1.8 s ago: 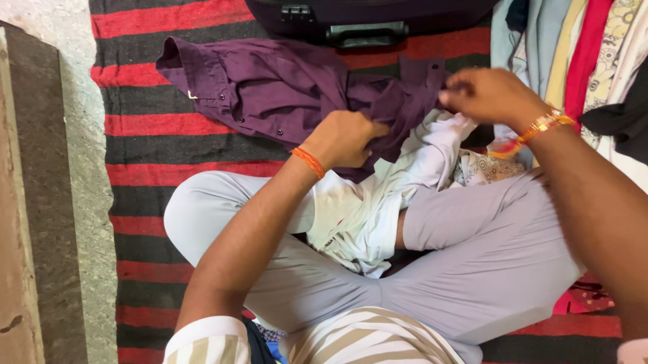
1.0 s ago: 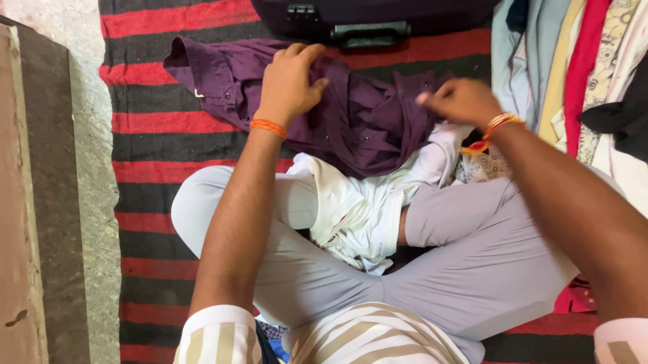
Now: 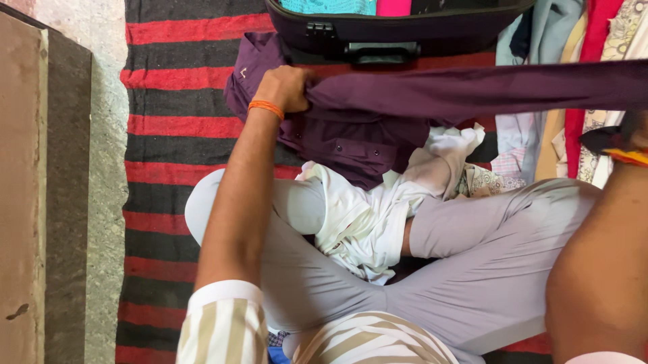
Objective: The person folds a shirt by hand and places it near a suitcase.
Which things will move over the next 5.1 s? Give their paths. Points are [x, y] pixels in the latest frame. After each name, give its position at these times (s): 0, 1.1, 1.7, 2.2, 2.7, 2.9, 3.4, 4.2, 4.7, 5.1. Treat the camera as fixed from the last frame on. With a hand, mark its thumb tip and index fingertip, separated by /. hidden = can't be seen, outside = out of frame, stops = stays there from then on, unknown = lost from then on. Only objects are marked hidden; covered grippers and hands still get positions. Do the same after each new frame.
purple button-up shirt: [339, 113] [335, 194] [351, 261] [366, 235] [372, 251] [362, 224] [350, 188] [393, 163] [387, 167] [401, 127]
left hand: [304, 98]/[310, 69] [322, 225]/[330, 163] [229, 292]/[250, 250] [334, 154]/[340, 133] [340, 167]/[348, 156] [324, 114]/[340, 104] [231, 69]/[240, 43] [262, 116]/[250, 85] [270, 103]/[270, 82] [220, 76]/[245, 67]
right hand: [571, 92]/[587, 76] [393, 140]/[371, 127] [503, 268]/[485, 249] [406, 110]/[396, 98] outside [459, 32]/outside [428, 124]/[423, 110] [584, 165]/[575, 160] [495, 183]/[494, 164] [606, 75]/[603, 75]

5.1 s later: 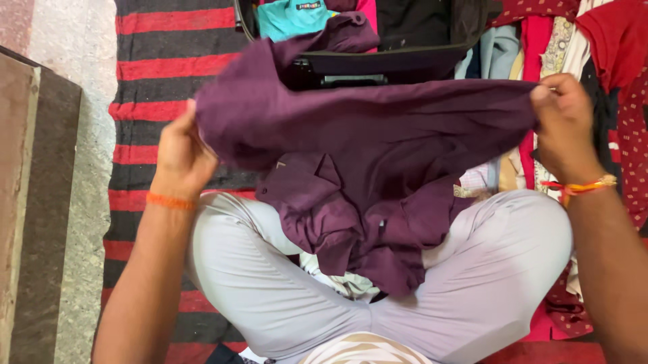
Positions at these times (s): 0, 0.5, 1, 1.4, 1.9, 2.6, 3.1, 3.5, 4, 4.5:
purple button-up shirt: [364, 152] [352, 116] [357, 88] [348, 90] [359, 93] [364, 83] [348, 86] [372, 94] [365, 134] [371, 135]
left hand: [193, 111]/[217, 102] [155, 17]/outside [281, 97]/[238, 80] [307, 166]/[290, 148] [323, 208]/[335, 186] [278, 132]/[273, 138] [212, 112]/[216, 126] [270, 205]/[266, 178] [276, 282]/[284, 272] [334, 198]/[325, 179]
right hand: [533, 101]/[532, 101] [550, 33]/[550, 37] [446, 89]/[467, 82] [390, 167]/[394, 136] [473, 136]/[463, 119] [500, 161]/[511, 145] [418, 158]/[428, 139] [531, 121]/[523, 112] [492, 189]/[502, 178] [483, 210]/[487, 202]

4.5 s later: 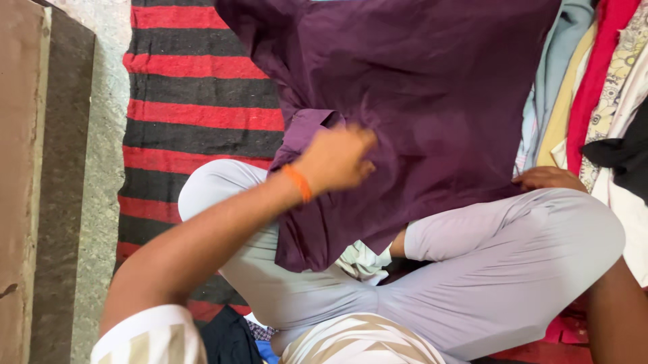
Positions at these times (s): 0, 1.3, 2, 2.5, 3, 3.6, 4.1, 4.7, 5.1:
purple button-up shirt: [410, 111] [392, 138] [392, 126] [397, 127] [394, 125] [394, 129] [384, 124] [382, 127] [390, 127]
left hand: [364, 176]/[358, 155] [315, 246]/[323, 238] [310, 119]/[291, 112] [279, 160]/[282, 127] [271, 165]/[271, 162] [272, 166]/[266, 165] [297, 89]/[303, 79] [302, 86]/[315, 73] [300, 89]/[310, 79]
right hand: [524, 208]/[529, 199] [546, 200]/[539, 198] [549, 155]/[545, 148] [404, 215]/[403, 199] [545, 94]/[552, 96] [536, 110]/[532, 102] [446, 109]/[457, 102] [437, 123]/[451, 107] [493, 77]/[492, 74]

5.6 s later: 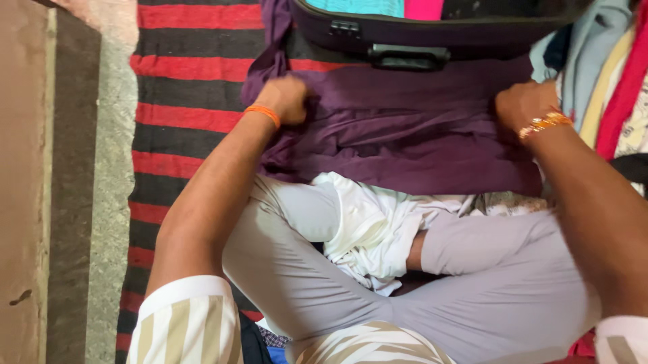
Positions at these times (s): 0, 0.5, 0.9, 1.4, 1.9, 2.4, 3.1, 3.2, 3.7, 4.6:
purple button-up shirt: [395, 126] [386, 125] [389, 130] [396, 120] [412, 124] [405, 125] [398, 127] [398, 126] [389, 120] [375, 120]
left hand: [300, 105]/[307, 89] [259, 60]/[253, 63] [317, 152]/[318, 152] [302, 129]/[311, 112] [302, 112]/[299, 117] [330, 123]/[329, 116] [370, 147]/[360, 143] [369, 141]/[361, 131] [424, 139]/[438, 115] [428, 140]/[440, 109]
right hand: [511, 112]/[513, 109] [443, 100]/[437, 83] [324, 75]/[350, 58] [461, 108]/[453, 93] [530, 104]/[532, 100] [524, 103]/[541, 90] [509, 159]/[521, 157] [515, 143]/[521, 142] [499, 128]/[533, 108] [465, 128]/[460, 91]

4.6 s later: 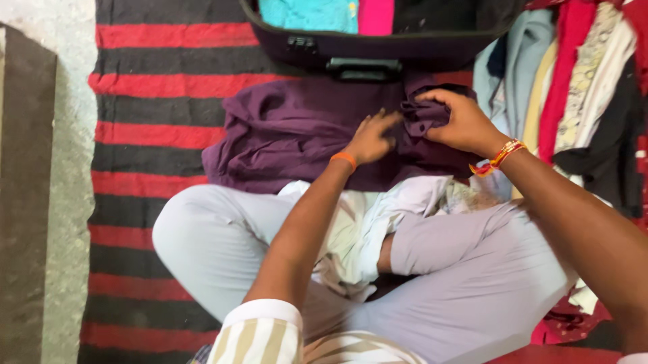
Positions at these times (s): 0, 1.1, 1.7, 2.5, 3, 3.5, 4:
purple button-up shirt: [339, 131] [302, 137] [303, 132] [341, 117] [345, 125] [349, 135] [362, 136]
left hand: [392, 146]/[401, 115] [304, 121]/[295, 128] [220, 160]/[211, 167] [413, 134]/[403, 101] [324, 88]/[316, 59] [342, 81]/[330, 85] [371, 76]/[368, 70]
right hand: [424, 135]/[415, 101] [311, 142]/[318, 112] [339, 139]/[349, 117] [435, 127]/[433, 115] [355, 134]/[392, 109] [376, 153]/[379, 150] [404, 141]/[413, 130]

